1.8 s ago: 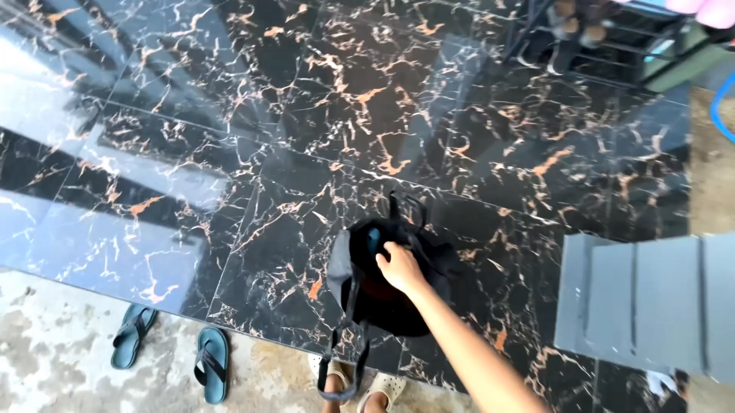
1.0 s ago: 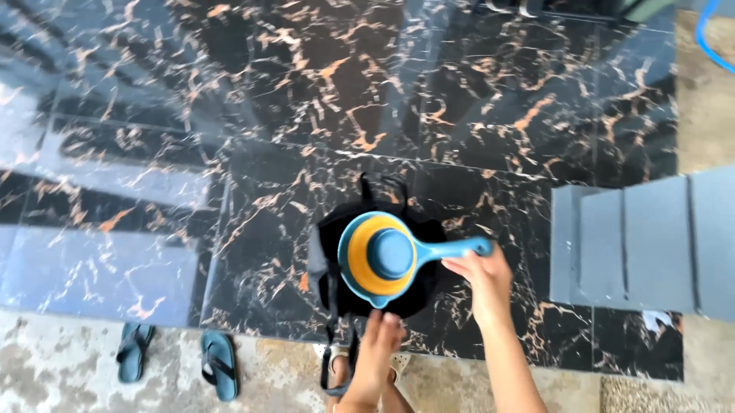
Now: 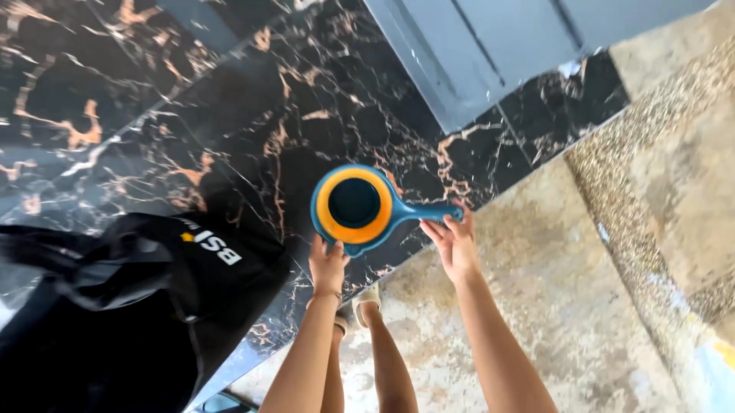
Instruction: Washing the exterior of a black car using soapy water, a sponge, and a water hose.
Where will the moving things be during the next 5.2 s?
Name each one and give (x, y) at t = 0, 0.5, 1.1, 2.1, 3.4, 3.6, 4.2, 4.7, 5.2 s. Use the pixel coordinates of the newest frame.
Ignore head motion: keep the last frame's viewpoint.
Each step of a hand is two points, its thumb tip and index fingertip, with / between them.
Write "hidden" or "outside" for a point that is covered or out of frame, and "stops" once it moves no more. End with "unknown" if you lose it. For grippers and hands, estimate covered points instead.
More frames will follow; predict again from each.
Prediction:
blue and yellow water dipper: (356, 206) (358, 208) (227, 283) stops
white plastic soap jug: hidden hidden hidden outside outside outside outside outside (74, 295)
left hand: (341, 242)/(327, 224) (351, 244)/(322, 231) outside outside outside outside outside outside outside
right hand: (448, 218)/(456, 200) (439, 214)/(446, 199) (105, 353)/(100, 346) outside outside outside outside outside (86, 297)/(75, 282)

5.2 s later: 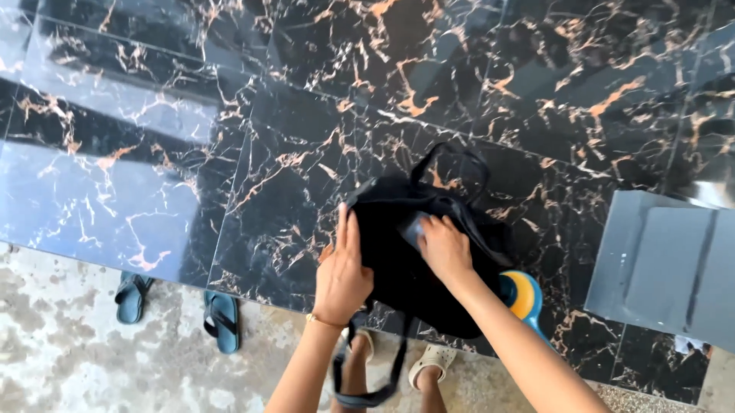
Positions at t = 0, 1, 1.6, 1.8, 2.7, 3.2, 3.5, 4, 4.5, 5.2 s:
clear bottle of blue-green soap: hidden (405, 212) (523, 298) (620, 376) (534, 382) (447, 309) (441, 307) (437, 309) (436, 314) (497, 348)
blue bottle cap: hidden (416, 210) (616, 318) outside (619, 406) outside outside outside outside (599, 376)
left hand: (359, 270)/(349, 212) (360, 268)/(348, 208) (449, 320)/(425, 256) (546, 367)/(548, 314) (496, 399)/(500, 354) (439, 340)/(430, 308) (432, 339)/(419, 305) (426, 341)/(413, 305) (423, 349)/(409, 316) (488, 373)/(477, 331)
right hand: (420, 237)/(423, 224) (413, 214)/(421, 198) (586, 318)/(604, 293) (710, 398)/(729, 382) outside outside outside outside outside/(660, 411) (595, 394)/(598, 370)

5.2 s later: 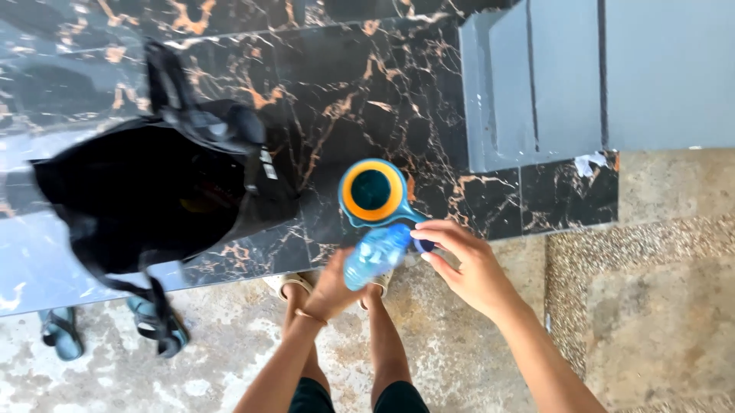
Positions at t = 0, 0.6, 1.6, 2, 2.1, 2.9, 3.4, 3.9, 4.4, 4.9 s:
blue and yellow water dipper: (373, 192) (373, 192) (373, 192) (373, 192) (373, 192) (373, 192) (373, 192) (370, 213) (378, 226) (537, 273)
clear bottle of blue-green soap: (374, 256) (296, 284) (133, 200) (164, 187) hidden hidden hidden hidden hidden hidden
blue bottle cap: (423, 240) (285, 285) (150, 160) (180, 176) hidden hidden hidden hidden hidden hidden
yellow sponge: hidden hidden hidden hidden hidden hidden (251, 261) (334, 271) (333, 289) (502, 287)
left hand: (370, 284)/(352, 247) (271, 340)/(264, 260) (153, 246)/(109, 183) (154, 263)/(139, 210) (151, 263)/(145, 214) (143, 259)/(122, 192) (208, 270)/(149, 203) (333, 270)/(330, 255) (335, 289)/(331, 269) (509, 290)/(501, 259)
right hand: (426, 260)/(417, 235) (304, 328)/(250, 282) (102, 156)/(160, 151) (164, 178)/(190, 165) (188, 184)/(203, 163) (324, 214)/(324, 206) (300, 287)/(296, 282) (404, 252)/(416, 221) (406, 280)/(414, 266) (502, 341)/(512, 331)

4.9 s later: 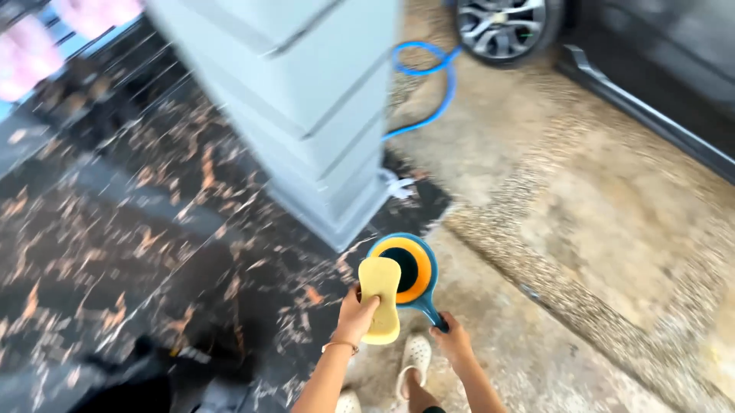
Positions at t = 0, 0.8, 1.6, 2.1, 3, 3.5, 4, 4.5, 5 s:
blue and yellow water dipper: (404, 270) (509, 159) (518, 114) (491, 100) (509, 123) stops
yellow sponge: (379, 299) (479, 141) (440, 90) (477, 83) (523, 124) (530, 149) (536, 129) stops
blue hose with black spray nozzle: (431, 115) (431, 115) (431, 115) (431, 115) (431, 115) (431, 115) (461, 131) (482, 142) (487, 142)
left hand: (377, 298)/(365, 286) (463, 137)/(455, 159) (435, 103)/(423, 115) (466, 99)/(458, 104) (463, 164)/(463, 158) unknown
right hand: (431, 329)/(434, 316) (518, 213)/(527, 203) (532, 154)/(539, 146) (507, 133)/(511, 127) (525, 140)/(528, 135) (535, 162)/(541, 156) (534, 142)/(536, 135) (512, 133)/(504, 127) (508, 134)/(502, 125)

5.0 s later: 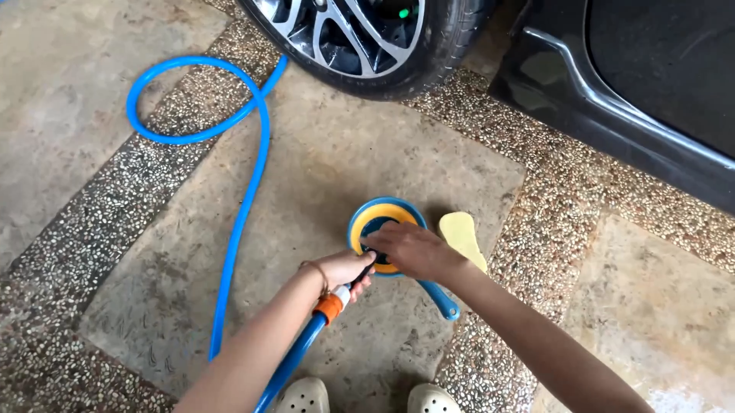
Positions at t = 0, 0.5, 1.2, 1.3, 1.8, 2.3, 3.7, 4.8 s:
blue hose with black spray nozzle: (345, 293) (347, 280) (411, 322) (412, 321) (410, 319) (406, 315) (410, 309) (452, 268)
left hand: (376, 254)/(369, 272) (370, 239)/(371, 257) (401, 245)/(410, 255) (398, 247)/(416, 254) (395, 250)/(402, 257) (395, 260)/(398, 265) (372, 219)/(383, 229) (342, 229)/(361, 231)
right hand: (388, 260)/(365, 242) (391, 243)/(392, 215) (418, 318)/(402, 331) (421, 317)/(402, 331) (417, 316)/(402, 334) (414, 311)/(400, 331) (419, 307)/(403, 327) (463, 275)/(434, 283)

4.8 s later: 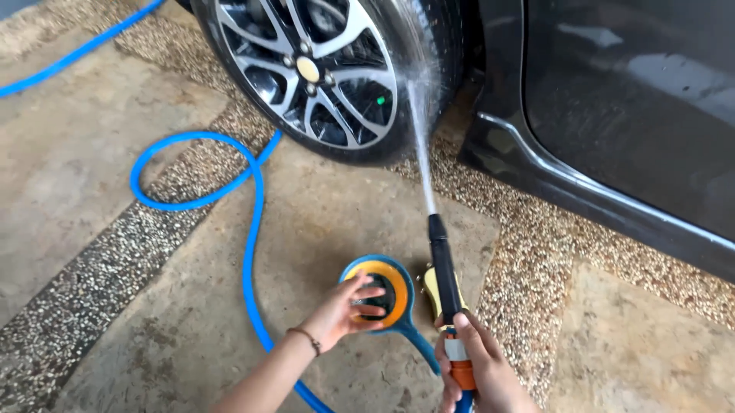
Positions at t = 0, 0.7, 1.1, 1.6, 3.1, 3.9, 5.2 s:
blue hose with black spray nozzle: (451, 310) (345, 99) (271, 64) (229, 89) (319, 16) (392, 116) (237, 11)
left hand: (360, 274)/(373, 281) (260, 284)/(264, 282) (253, 280)/(258, 276) (265, 262)/(271, 260) (288, 234)/(294, 231) (291, 235)/(296, 231) (275, 209)/(284, 204)
right hand: (461, 315)/(436, 325) (341, 107)/(343, 79) (271, 69)/(275, 47) (230, 86)/(234, 75) (328, 3)/(333, 3) (399, 106)/(402, 106) outside

